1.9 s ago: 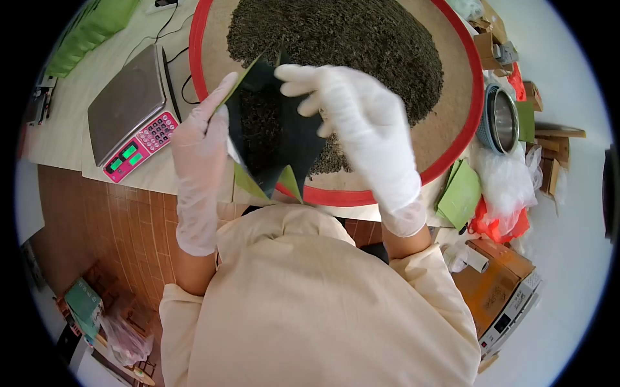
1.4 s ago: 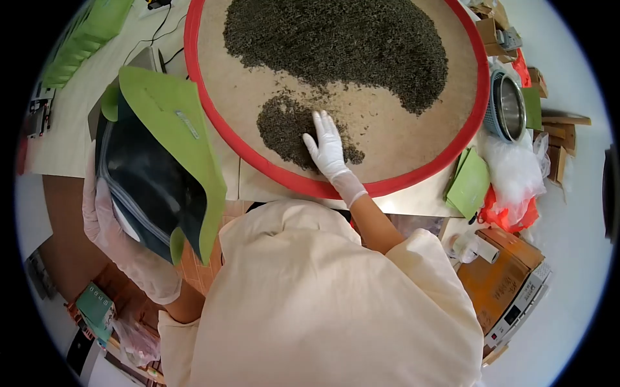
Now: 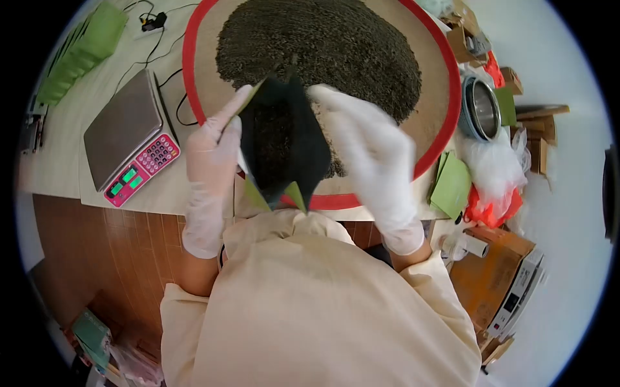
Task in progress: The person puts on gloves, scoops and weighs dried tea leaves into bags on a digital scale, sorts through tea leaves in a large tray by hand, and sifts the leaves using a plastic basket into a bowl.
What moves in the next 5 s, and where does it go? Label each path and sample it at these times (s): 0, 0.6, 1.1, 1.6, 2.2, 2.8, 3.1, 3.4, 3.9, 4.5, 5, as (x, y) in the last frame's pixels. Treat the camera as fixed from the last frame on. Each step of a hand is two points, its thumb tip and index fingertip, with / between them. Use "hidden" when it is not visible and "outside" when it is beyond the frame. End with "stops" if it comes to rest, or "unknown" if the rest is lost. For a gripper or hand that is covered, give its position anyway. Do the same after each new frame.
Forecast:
green foil-lined tea pouch: (281, 143) (100, 128) (104, 131) stops
blue plastic sieve basket: (472, 109) (472, 109) (472, 109) (472, 109) (466, 114) (468, 22) outside (386, 92) (395, 117) stops
stainless steel bowl: (483, 109) (483, 109) (483, 109) (483, 109) (487, 109) (503, 113) (425, 115) (382, 128) (374, 125) stops
small heap of dried tea leaves: (296, 155) (296, 155) (296, 155) (296, 155) (296, 155) (296, 155) (296, 155) (296, 155) (296, 155) (284, 153) (273, 159)
left hand: (231, 124)/(241, 92) (60, 148)/(62, 142) (64, 165)/(58, 163) (468, 134)/(464, 133) (466, 114)/(459, 113) (466, 38)/(449, 27) (336, 64)/(290, 49) (329, 115)/(332, 118) (263, 122)/(252, 106) (270, 131)/(270, 122) (248, 122)/(250, 117)
right hand: (337, 118)/(326, 94) (391, 186)/(395, 181) (436, 190)/(435, 186) (492, 148)/(483, 143) (486, 129)/(478, 127) (509, 154)/(500, 149) (437, 163)/(427, 159) (395, 166)/(389, 158) (341, 162)/(358, 153) (340, 144)/(344, 134) (272, 139)/(269, 123)

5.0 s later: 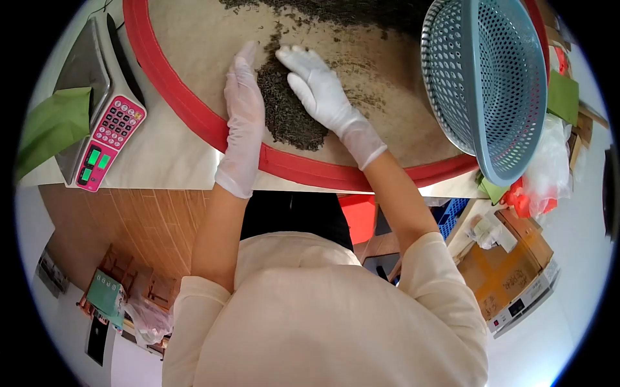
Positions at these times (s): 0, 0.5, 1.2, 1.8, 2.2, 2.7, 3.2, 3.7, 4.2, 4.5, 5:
small heap of dried tea leaves: (289, 108) (266, 79) (279, 72) (563, 129) (491, 61) stops
left hand: (242, 55)/(249, 44) (230, 53)/(239, 41) (260, 43)/(273, 30) unknown
right hand: (287, 81)/(283, 54) (276, 106)/(269, 60) (299, 51)/(283, 42) (582, 142)/(575, 104) (481, 187)/(504, 143) (256, 61)/(277, 8) (321, 62)/(312, 44) (281, 58)/(285, 40) (450, 23)/outside (575, 149)/(581, 131) (279, 54)/(275, 31)

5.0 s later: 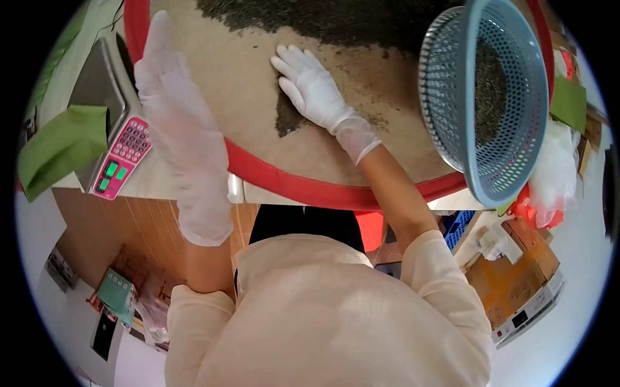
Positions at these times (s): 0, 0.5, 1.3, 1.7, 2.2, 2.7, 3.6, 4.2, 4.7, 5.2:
blue plastic sieve basket: (486, 97) (486, 97) (486, 97) (486, 97) (486, 97) (486, 97) (512, 108) (516, 103) stops
small heap of dried tea leaves: (488, 94) (488, 94) (488, 94) (488, 94) (488, 94) (488, 94) (488, 94) (517, 105) (520, 115) (515, 107)
left hand: (134, 65)/(160, 23) (133, 94)/(156, 52) (94, 194)/(111, 127) (100, 231)/(113, 157) (106, 192)/(134, 107) (99, 199)/(128, 132) (466, 84)/(424, 33) (482, 89)/(444, 55) (496, 84)/(454, 48) (476, 82)/(428, 50)
right hand: (283, 82)/(278, 58) (280, 128)/(297, 86) (325, 67)/(329, 72) (373, 110)/(377, 141) (568, 118)/(562, 102) (313, 86)/(351, 89) (536, 149)/(548, 149) (557, 157)/(568, 144) (550, 162)/(558, 146) (561, 160)/(565, 143)

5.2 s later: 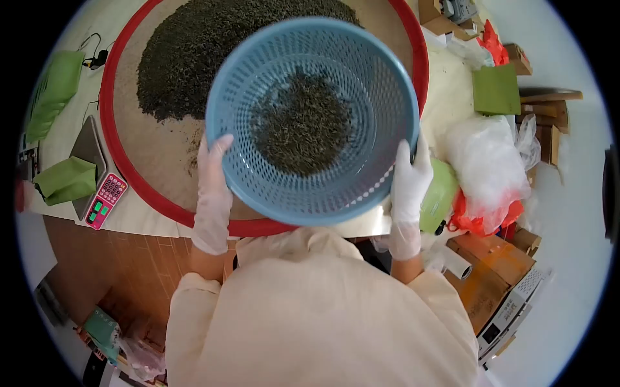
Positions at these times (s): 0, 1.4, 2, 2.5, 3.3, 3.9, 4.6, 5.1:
green foil-lined tea pouch: (67, 180) (67, 180) (67, 180) (67, 180) (67, 180) (67, 180) (54, 179) (191, 124)
blue plastic sieve basket: (312, 122) (267, 107) (299, 110) (293, 111) (327, 93) (377, 81) (362, 83) (329, 70)
small heap of dried tea leaves: (301, 124) (298, 118) (296, 149) (288, 154) (308, 139) (302, 120) (257, 118) (221, 117)
left hand: (214, 133)/(209, 123) (175, 140)/(170, 124) (204, 138)/(193, 122) (162, 132)/(180, 97) (133, 121)/(152, 89) (35, 203)/(39, 207) (29, 208)/(37, 192) (157, 122)/(170, 136)
right hand: (402, 145)/(413, 126) (357, 155)/(367, 139) (374, 154)/(371, 155) (380, 160)/(372, 162) (385, 153)/(378, 152) (353, 192)/(355, 178) (289, 217)/(295, 201) (246, 226)/(262, 209)

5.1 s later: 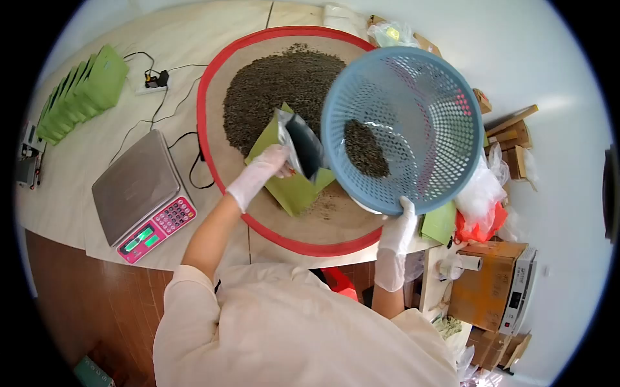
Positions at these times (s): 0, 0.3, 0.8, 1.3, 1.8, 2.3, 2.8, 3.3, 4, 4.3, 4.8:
green foil-lined tea pouch: (293, 160) (296, 163) (288, 164) (292, 156) (290, 152) (263, 136) (121, 159) (113, 187) (116, 183) stops
blue plastic sieve basket: (402, 131) (383, 104) (334, 106) (326, 81) (336, 77) (392, 88) (385, 85) (390, 111) (347, 88) (322, 94) (390, 93)
small heap of dried tea leaves: (365, 148) (367, 125) (316, 128) hidden hidden hidden hidden hidden hidden hidden hidden
left hand: (288, 147)/(290, 162) (313, 142)/(308, 155) (304, 139)/(302, 145) (299, 126)/(292, 135) (293, 126)/(296, 139) (231, 116)/(239, 138) (73, 163)/(80, 156) (86, 186)/(98, 193) (328, 158)/(334, 134) (320, 170)/(315, 145) (377, 156)/(360, 145)
right hand: (407, 197)/(407, 191) (391, 169)/(395, 163) (364, 170)/(386, 142) (369, 151)/(386, 127) (375, 145)/(384, 135) (401, 138)/(409, 133) (400, 138)/(409, 134) (395, 166)/(401, 159) (405, 154)/(414, 141) (397, 148)/(407, 129) (438, 146)/(434, 137)

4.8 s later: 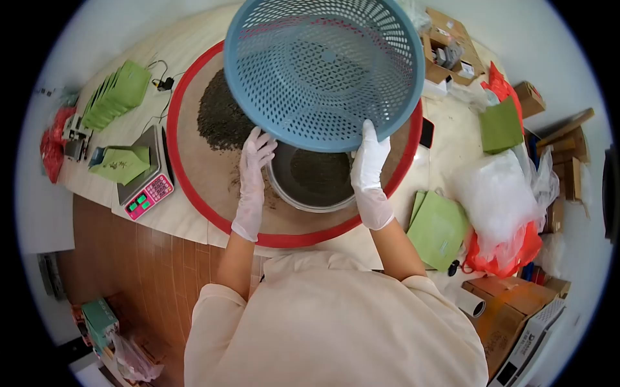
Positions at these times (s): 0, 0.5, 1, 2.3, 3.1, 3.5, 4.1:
blue plastic sieve basket: (324, 68) (422, 80) (472, 129) (338, 83) stops
stainless steel bowl: (315, 172) (315, 172) (318, 158) (316, 167) stops
left hand: (248, 141)/(258, 131) (237, 165)/(237, 164) (295, 195)/(295, 194) (299, 129)/(281, 121) (297, 118)/(277, 114) (284, 126)/(267, 123) (286, 127)/(266, 124)
right hand: (366, 124)/(368, 113) (443, 137)/(440, 132) (472, 153)/(467, 151) (470, 111)/(470, 109) (453, 144)/(454, 142) (469, 148)/(470, 146) (444, 142)/(446, 131)

